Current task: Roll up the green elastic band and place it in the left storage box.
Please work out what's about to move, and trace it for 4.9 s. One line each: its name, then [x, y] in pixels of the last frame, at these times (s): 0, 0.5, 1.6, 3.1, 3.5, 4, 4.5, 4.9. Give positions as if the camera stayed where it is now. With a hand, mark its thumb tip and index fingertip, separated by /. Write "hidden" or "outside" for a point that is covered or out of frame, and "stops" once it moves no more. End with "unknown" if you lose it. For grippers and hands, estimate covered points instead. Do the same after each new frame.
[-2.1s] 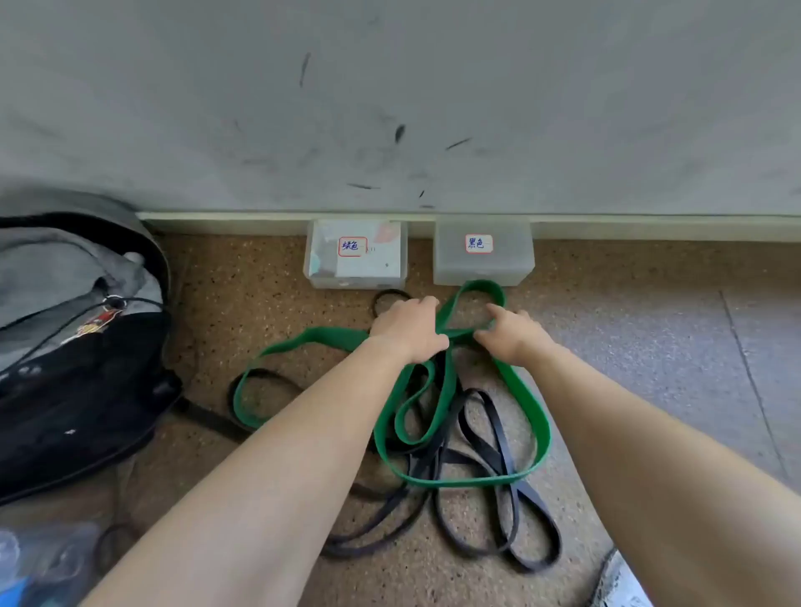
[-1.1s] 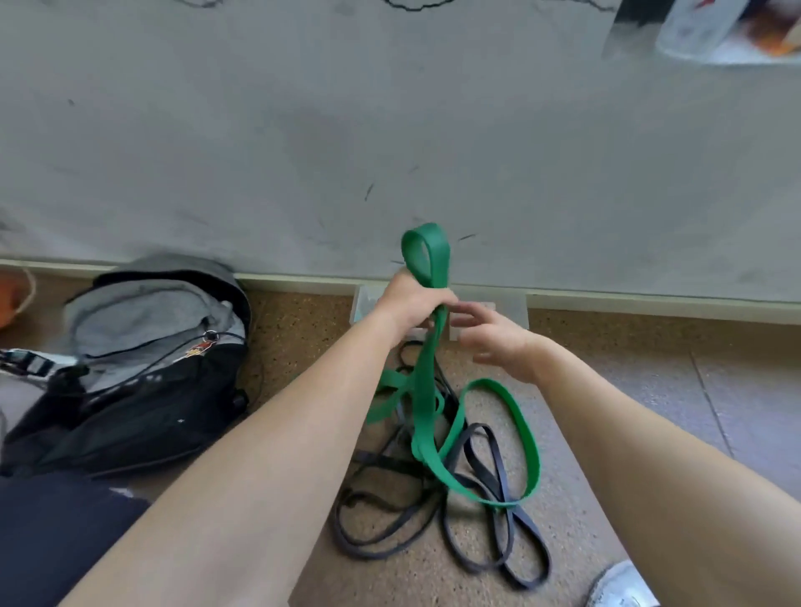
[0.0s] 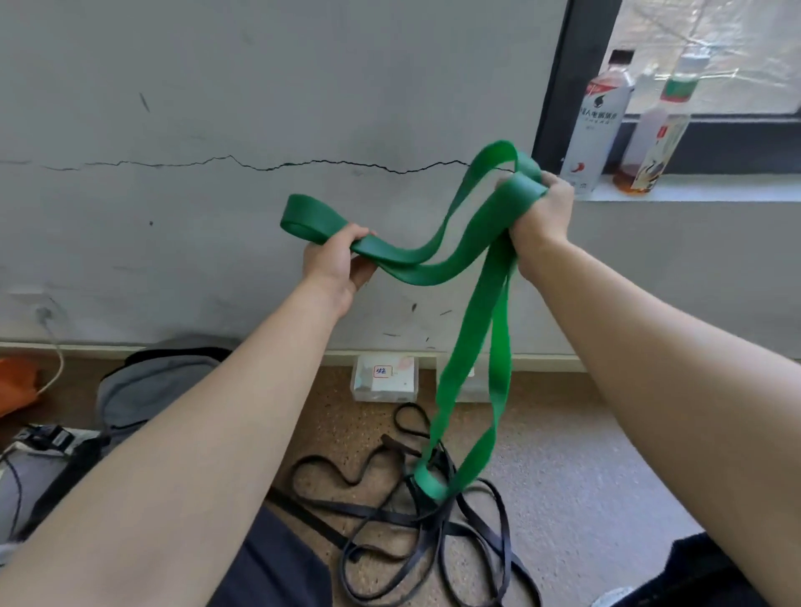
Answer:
green elastic band: [486, 257] [513, 142] [433, 373] [451, 355] [468, 379] [464, 379] [460, 367] [471, 380]
left hand: [366, 232]/[359, 232] [401, 154]/[382, 162] [413, 289]/[396, 267] [451, 266]/[436, 257] [439, 295]/[428, 278] [433, 312]/[430, 290] [436, 294]/[432, 272] [430, 301]/[430, 271]
right hand: [505, 188]/[508, 181] [552, 32]/[538, 19] [405, 314]/[416, 305] [435, 272]/[440, 290] [424, 298]/[433, 316] [429, 288]/[432, 311] [430, 274]/[435, 303] [428, 287]/[438, 313]

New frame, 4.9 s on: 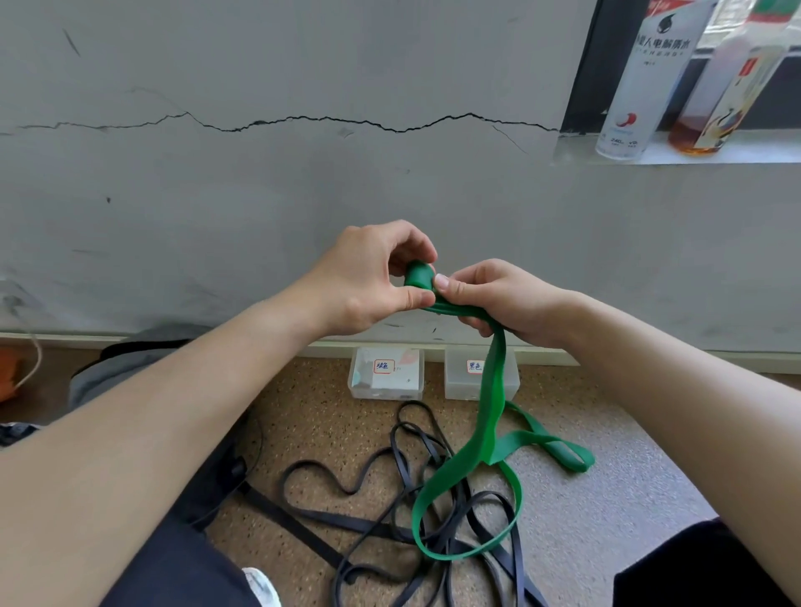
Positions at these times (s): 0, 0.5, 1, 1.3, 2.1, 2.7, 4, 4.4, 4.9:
green elastic band: [488, 407] [486, 419] [470, 364] [475, 382] [475, 407] [475, 406] [482, 398] [475, 372] [494, 380]
left hand: [433, 299]/[433, 259] [446, 322]/[453, 258] [467, 284]/[454, 244] [438, 279]/[431, 246] [442, 326]/[440, 294] [451, 333]/[455, 303] [434, 331]/[427, 311] [463, 294]/[461, 256] [429, 307]/[435, 265]
right hand: [430, 281]/[445, 314] [414, 287]/[442, 324] [463, 248]/[454, 281] [437, 277]/[435, 293] [423, 292]/[441, 315] [435, 301]/[435, 309] [433, 298]/[443, 321] [479, 251]/[442, 271] [445, 322]/[438, 291]

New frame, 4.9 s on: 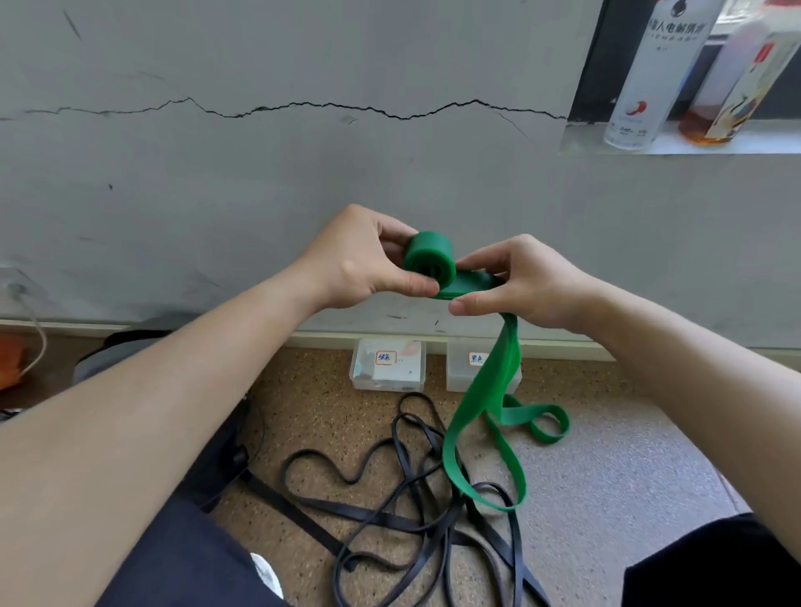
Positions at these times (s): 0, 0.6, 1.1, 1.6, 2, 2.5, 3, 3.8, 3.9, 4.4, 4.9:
green elastic band: [496, 369] [470, 382] [469, 358] [503, 360] [481, 375] [470, 348] [499, 345] [479, 330] [476, 321] [478, 312] [493, 340]
left hand: [432, 295]/[438, 253] [432, 317]/[426, 294] [459, 277]/[456, 240] [428, 302]/[439, 260] [437, 319]/[434, 298] [468, 286]/[459, 253] [437, 292]/[440, 249] [454, 290]/[451, 244] [463, 279]/[456, 236] [459, 264]/[455, 233] [439, 298]/[438, 254]
right hand: [447, 311]/[441, 280] [423, 266]/[437, 301] [483, 214]/[434, 250] [458, 313]/[454, 291] [439, 274]/[453, 313] [485, 226]/[438, 263] [450, 306]/[452, 283] [482, 220]/[445, 255] [498, 208]/[444, 243] [502, 202]/[440, 250] [449, 308]/[455, 297]

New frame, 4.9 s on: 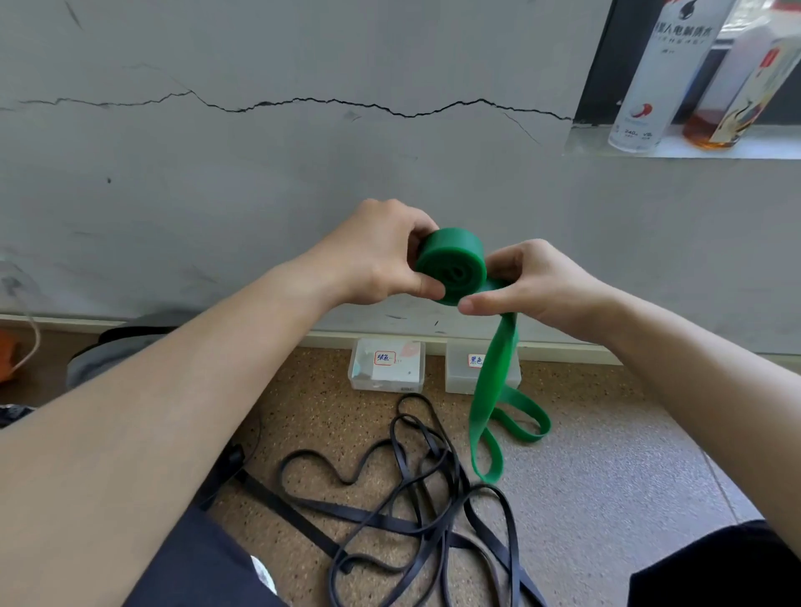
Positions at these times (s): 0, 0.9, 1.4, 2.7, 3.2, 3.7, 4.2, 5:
green elastic band: [498, 340] [488, 299] [472, 281] [483, 276] [472, 281] [486, 287] [490, 269] [483, 287]
left hand: [443, 297]/[443, 253] [465, 273]/[459, 231] [448, 307]/[444, 259] [460, 264]/[453, 234] [448, 306]/[451, 266] [469, 285]/[464, 252] [473, 263]/[470, 234] [445, 305]/[457, 273]
right hand: [453, 307]/[459, 297] [517, 197]/[450, 258] [457, 305]/[459, 294] [473, 304]/[464, 270] [465, 293]/[465, 291] [516, 209]/[452, 242] [516, 206]/[455, 257] [471, 318]/[468, 300]

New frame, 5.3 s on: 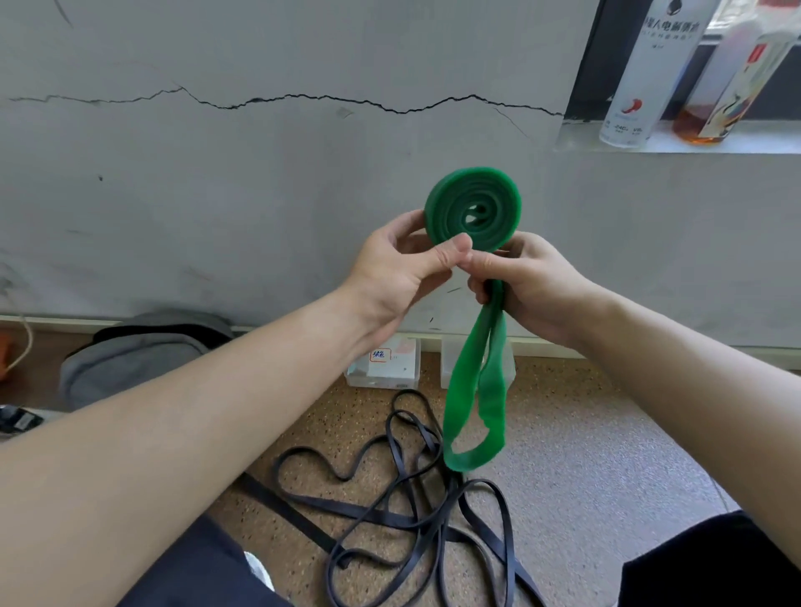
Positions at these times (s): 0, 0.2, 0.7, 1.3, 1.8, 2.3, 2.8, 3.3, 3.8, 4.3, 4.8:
green elastic band: [479, 238] [479, 233] [473, 263] [464, 245] [463, 263] [476, 251] [470, 241] [477, 283] [468, 232] [464, 230] [460, 233]
left hand: [462, 250]/[453, 228] [461, 239]/[458, 217] [440, 267]/[449, 231] [449, 251]/[445, 238] [429, 262]/[433, 235] [455, 247]/[441, 217] [451, 242]/[451, 211] [436, 292]/[459, 248] [455, 232]/[444, 203] [435, 234]/[434, 183] [435, 232]/[437, 194]
right hand: [452, 262]/[458, 260] [455, 252]/[464, 259] [469, 301]/[464, 282] [447, 270]/[449, 266] [457, 310]/[458, 283] [456, 285]/[457, 269] [448, 304]/[450, 275] [467, 321]/[459, 292] [444, 254]/[454, 268] [452, 260]/[463, 263] [433, 269]/[443, 260]

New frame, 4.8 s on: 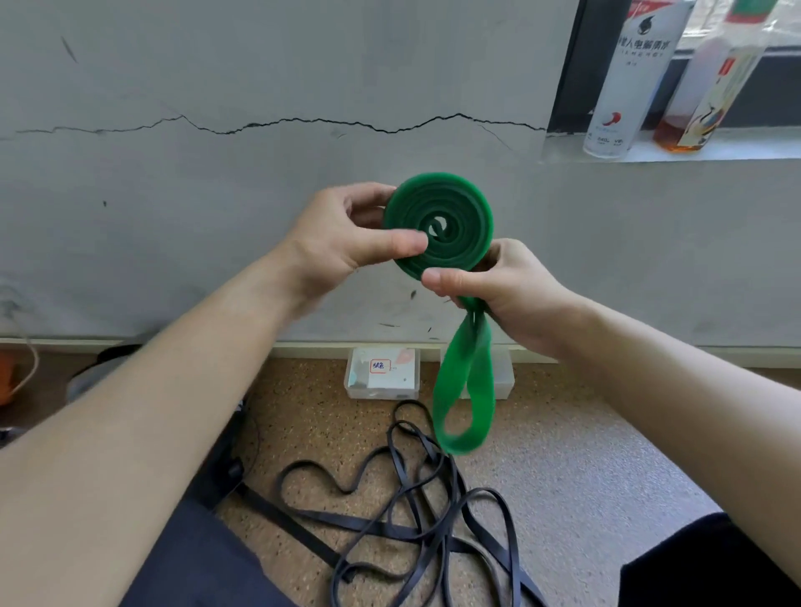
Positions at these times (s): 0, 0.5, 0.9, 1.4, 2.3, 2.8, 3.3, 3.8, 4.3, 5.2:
green elastic band: [447, 248] [436, 222] [467, 255] [442, 224] [450, 224] [360, 204] [317, 221] [361, 227] [421, 230] [441, 252]
left hand: [422, 248]/[424, 211] [414, 207]/[412, 196] [438, 249]/[436, 222] [425, 223]/[424, 205] [437, 227]/[424, 206] [353, 195]/[341, 189] [306, 219]/[293, 208] [353, 232]/[341, 215] [415, 239]/[404, 220] [412, 259]/[410, 218]
right hand: [423, 283]/[431, 274] [437, 278]/[441, 280] [447, 297]/[458, 288] [422, 285]/[426, 265] [429, 285]/[447, 283] [471, 360]/[464, 360] [482, 292]/[467, 294] [511, 339]/[508, 325] [384, 305]/[394, 292] [427, 290]/[437, 287]

